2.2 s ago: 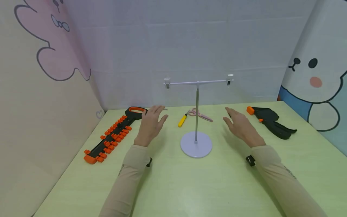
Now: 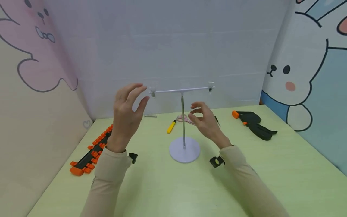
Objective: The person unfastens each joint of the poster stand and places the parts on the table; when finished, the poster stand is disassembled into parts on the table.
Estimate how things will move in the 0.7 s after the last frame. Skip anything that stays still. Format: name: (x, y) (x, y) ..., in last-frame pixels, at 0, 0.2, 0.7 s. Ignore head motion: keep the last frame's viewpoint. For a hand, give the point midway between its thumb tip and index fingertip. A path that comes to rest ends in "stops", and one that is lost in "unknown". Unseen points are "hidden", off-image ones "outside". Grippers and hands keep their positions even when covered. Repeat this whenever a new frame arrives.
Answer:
left hand: (147, 93) (158, 93) (173, 85)
right hand: (189, 111) (185, 111) (179, 116)

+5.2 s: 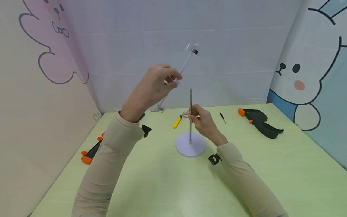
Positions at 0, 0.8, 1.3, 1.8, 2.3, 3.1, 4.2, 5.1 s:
white crossbar with clips: (176, 79) (161, 98) (155, 111) (155, 121) (156, 129) (159, 140) (157, 150) (155, 150)
left hand: (179, 83) (164, 101) (157, 112) (157, 122) (158, 130) (161, 141) (159, 150) (157, 151)

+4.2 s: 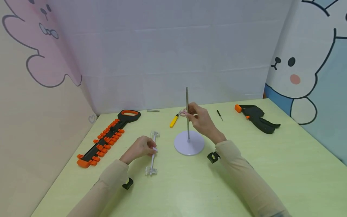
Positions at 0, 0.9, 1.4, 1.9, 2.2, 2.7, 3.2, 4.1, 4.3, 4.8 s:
metal pole: (188, 114) (188, 114) (187, 114) (188, 114) (188, 114) (188, 114) (187, 114) (187, 114) (187, 113) (190, 106)
left hand: (156, 151) (154, 151) (156, 143) (171, 140) (176, 139) (181, 142) (183, 144) stops

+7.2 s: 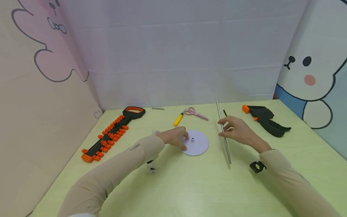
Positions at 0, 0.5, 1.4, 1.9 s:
metal pole: (223, 131) (227, 142) (229, 147) (229, 148)
right hand: (218, 130) (221, 140) (223, 145) (223, 145)

